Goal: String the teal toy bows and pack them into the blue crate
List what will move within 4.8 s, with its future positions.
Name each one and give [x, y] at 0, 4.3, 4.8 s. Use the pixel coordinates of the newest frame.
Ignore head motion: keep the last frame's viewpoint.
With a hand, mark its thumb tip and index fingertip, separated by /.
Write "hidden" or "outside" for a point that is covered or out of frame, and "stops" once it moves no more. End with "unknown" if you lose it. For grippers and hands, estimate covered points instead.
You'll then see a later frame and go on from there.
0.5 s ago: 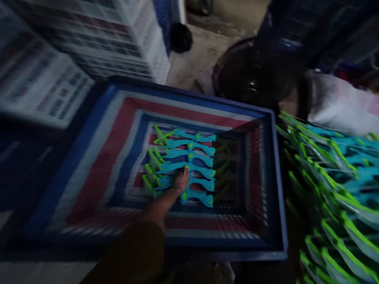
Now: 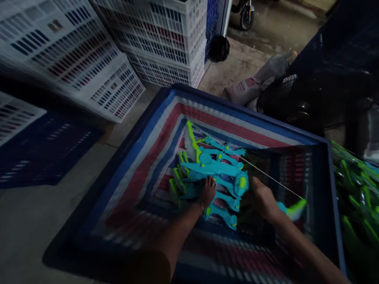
right hand: [241, 185]/[244, 181] [218, 140]/[216, 141] unknown

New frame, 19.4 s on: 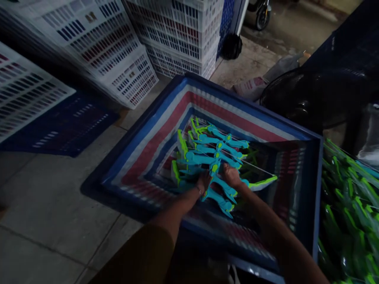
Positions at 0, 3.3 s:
left hand: [205, 193]/[214, 178] [214, 174]/[217, 165]
right hand: [218, 172]/[221, 168] [251, 181]/[255, 179]

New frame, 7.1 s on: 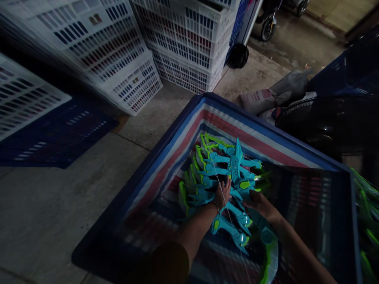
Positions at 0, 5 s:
right hand: [239, 202]/[247, 204] outside

